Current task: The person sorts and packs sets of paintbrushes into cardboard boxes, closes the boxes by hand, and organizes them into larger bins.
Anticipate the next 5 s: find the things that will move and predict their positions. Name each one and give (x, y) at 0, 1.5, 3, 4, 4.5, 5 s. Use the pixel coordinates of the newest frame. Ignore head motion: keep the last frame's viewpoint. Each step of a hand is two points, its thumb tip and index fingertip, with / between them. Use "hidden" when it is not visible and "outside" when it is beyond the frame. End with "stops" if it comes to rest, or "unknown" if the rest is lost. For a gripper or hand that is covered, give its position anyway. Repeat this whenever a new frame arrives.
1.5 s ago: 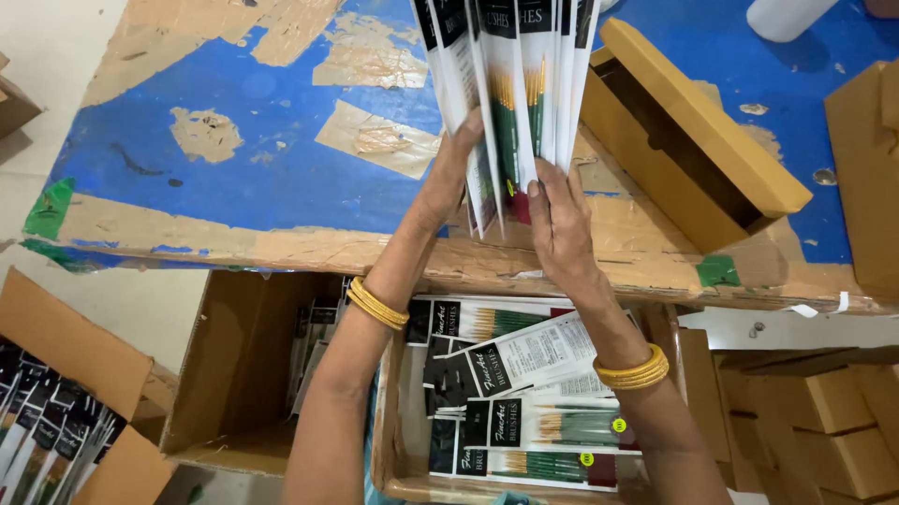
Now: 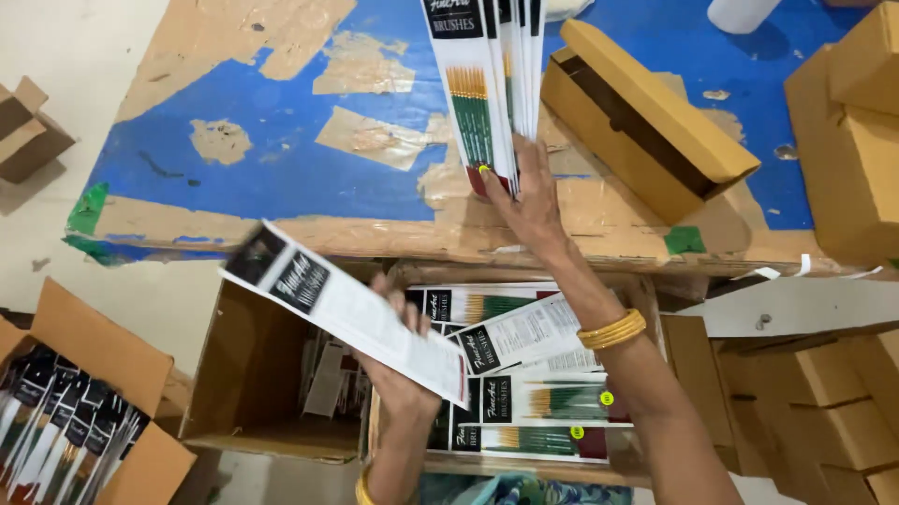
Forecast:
stack of paintbrush packs: (487, 77) (485, 68) (464, 107) (484, 97) (480, 92) (503, 83)
single paintbrush pack: (348, 314) (518, 358) stops
left hand: (348, 329)/(385, 282) (515, 126)/(500, 81) (495, 168)/(480, 109) (477, 160)/(466, 95) (456, 146)/(467, 93) (485, 134)/(483, 95)
right hand: (488, 172)/(507, 133) (480, 192)/(523, 129) (481, 182)/(499, 142) (507, 180)/(489, 149) (487, 182)/(491, 138) (486, 172)/(559, 112)

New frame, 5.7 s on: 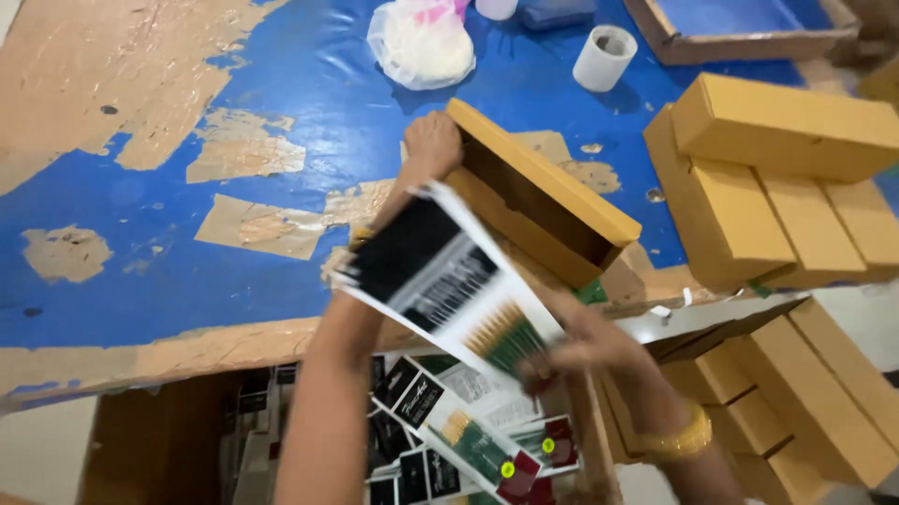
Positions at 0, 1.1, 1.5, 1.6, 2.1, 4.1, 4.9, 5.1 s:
stack of paintbrush packs: (452, 288) (378, 235) (425, 236) (402, 231) hidden hidden hidden hidden
narrow brown cardboard box: (534, 194) (393, 221) (419, 238) (405, 235) (405, 221) hidden hidden hidden
narrow brown cardboard box: hidden hidden hidden hidden hidden (595, 377) (574, 377) (576, 378)
left hand: (448, 131)/(447, 132) (295, 243)/(283, 213) (315, 272)/(309, 244) (320, 281)/(321, 253) (312, 264)/(302, 251) unknown
right hand: (534, 367)/(499, 298) (425, 219)/(433, 221) (385, 269)/(353, 262) (410, 244)/(347, 254) (457, 237)/(427, 190) (614, 395)/(639, 372) (563, 428)/(571, 394) (565, 437)/(595, 409)

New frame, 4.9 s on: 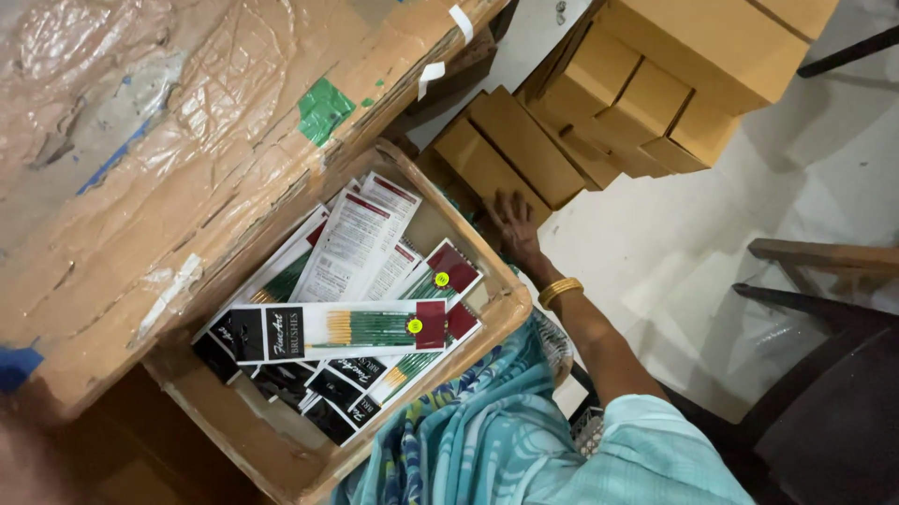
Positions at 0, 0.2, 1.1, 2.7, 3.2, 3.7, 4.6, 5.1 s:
narrow brown cardboard box: (489, 171) (491, 172) (549, 157) outside (73, 242) (155, 233) outside (71, 274)
right hand: (501, 227)/(492, 193) (504, 236)/(521, 194) (577, 212)/(599, 139) (72, 323)/(48, 293) unknown

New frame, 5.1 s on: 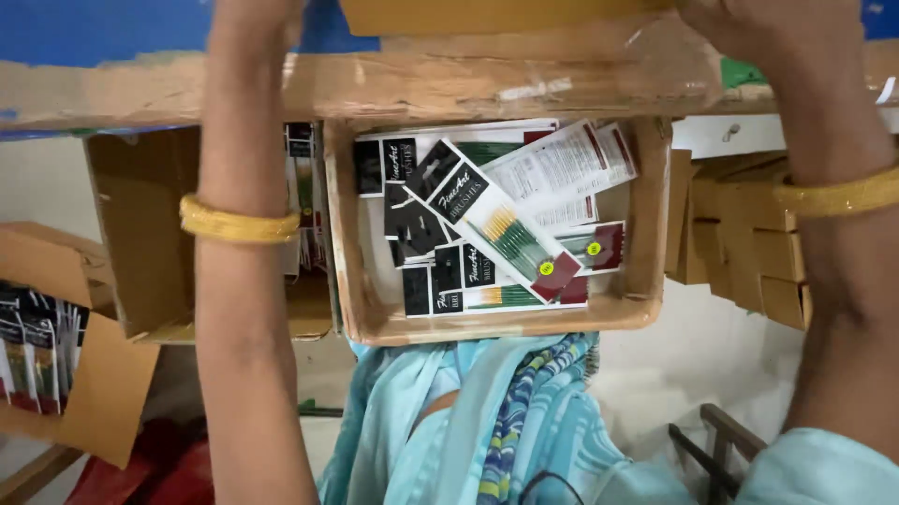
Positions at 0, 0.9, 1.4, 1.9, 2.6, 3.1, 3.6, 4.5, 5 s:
narrow brown cardboard box: (506, 14) outside stops
stack of paintbrush packs: hidden (515, 182) (493, 178) (467, 175) (483, 174) (505, 242) (483, 178) (748, 140) outside
left hand: outside (432, 246)/(407, 202) (409, 228)/(368, 184) (386, 202)/(341, 159) (434, 201)/(397, 171) (399, 220)/(375, 182) (390, 214)/(357, 179) (402, 62)/outside outside

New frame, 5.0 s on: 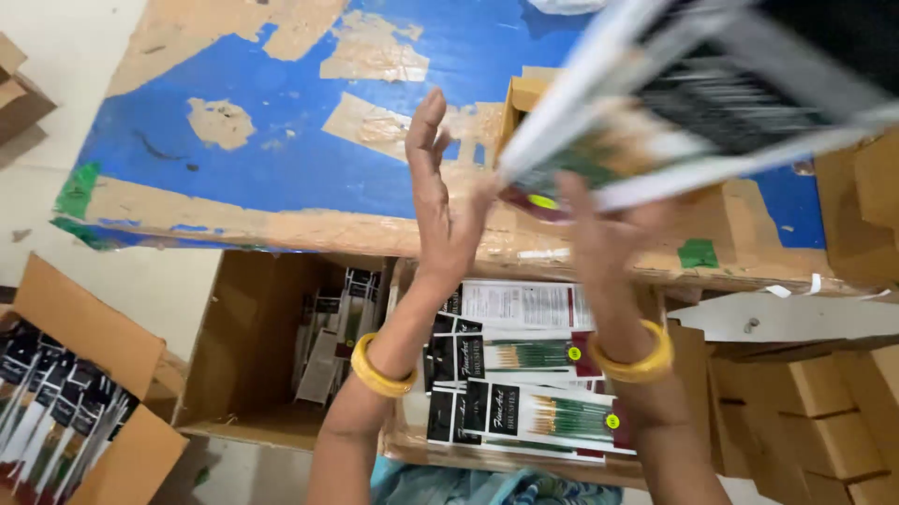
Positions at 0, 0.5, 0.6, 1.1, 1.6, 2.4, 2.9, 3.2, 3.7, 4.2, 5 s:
stack of paintbrush packs: (688, 105) (502, 102) (506, 108) (522, 91) (536, 151) (443, 136) (452, 147) (465, 151) (483, 145) (483, 139) (482, 132)
left hand: (491, 169)/(437, 107) (539, 197)/(494, 92) (537, 214)/(499, 94) (532, 210)/(490, 86) (545, 223)/(497, 108) (476, 172)/(484, 128) (477, 184)/(486, 133) (462, 155)/(471, 123) (496, 150)/(490, 122) (455, 134)/(475, 117) (482, 151)/(473, 117)
right hand: (571, 195)/(601, 164) (466, 226)/(526, 118) (467, 240)/(530, 124) (465, 237)/(478, 162) (447, 260)/(435, 229) (546, 192)/(557, 154) (469, 196)/(490, 153) (507, 168)/(527, 125) (515, 164)/(514, 136) (509, 166)/(511, 142) (474, 193)/(489, 154)

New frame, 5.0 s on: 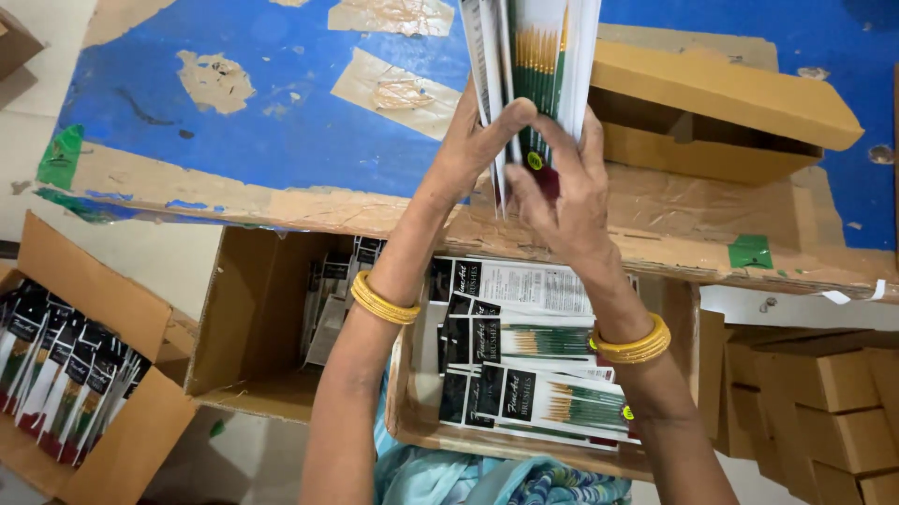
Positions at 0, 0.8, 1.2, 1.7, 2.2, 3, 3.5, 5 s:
narrow brown cardboard box: (714, 112) (714, 112) (714, 112) (714, 112) (692, 123) (635, 152) (665, 166) (645, 166)
stack of paintbrush packs: (531, 84) (539, 89) (548, 90) (741, 102) (568, 146) (577, 171) (592, 153) hidden
left hand: (529, 109)/(519, 61) (535, 108)/(526, 63) (502, 85)/(518, 43) (530, 87)/(506, 42) (561, 74)/(547, 23) (486, 119)/(485, 88) (523, 159)/(520, 111) (505, 171)/(511, 161)
right hand: (516, 164)/(539, 115) (537, 151)/(555, 104) (545, 154)/(586, 91) (629, 188)/(655, 164) (652, 232)/(632, 179) (603, 167)/(605, 143) (580, 175)/(549, 159) (659, 191)/(645, 138)

